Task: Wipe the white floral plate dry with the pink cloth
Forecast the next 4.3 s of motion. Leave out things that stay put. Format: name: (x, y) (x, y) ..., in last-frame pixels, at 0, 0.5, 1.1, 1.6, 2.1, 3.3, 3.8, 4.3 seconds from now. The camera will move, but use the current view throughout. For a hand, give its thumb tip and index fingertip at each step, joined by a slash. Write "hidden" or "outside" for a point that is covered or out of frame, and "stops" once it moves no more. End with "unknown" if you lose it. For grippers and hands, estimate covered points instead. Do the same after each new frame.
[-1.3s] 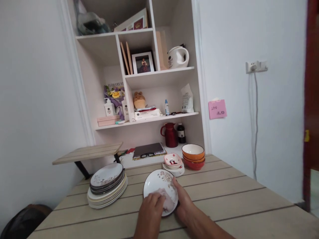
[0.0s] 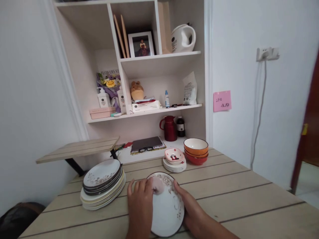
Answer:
white floral plate: (162, 204) (165, 199) (169, 233) (169, 226) (169, 223) (173, 219) (167, 228) (175, 214)
pink cloth: (156, 185) (169, 206) (182, 218) (167, 227) (159, 201) (165, 209) (187, 227) (171, 213)
left hand: (149, 189)/(154, 181) (162, 211)/(170, 204) (172, 218)/(178, 209) (160, 233)/(166, 224) (153, 208)/(156, 197) (157, 211)/(163, 201) (177, 218)/(183, 208) (164, 215)/(171, 204)
right hand: (172, 181)/(162, 185) (174, 182)/(164, 186) (180, 202)/(168, 212) (183, 200)/(168, 205) (184, 202)/(171, 202) (186, 199)/(172, 199) (182, 203)/(168, 206) (188, 198)/(175, 198)

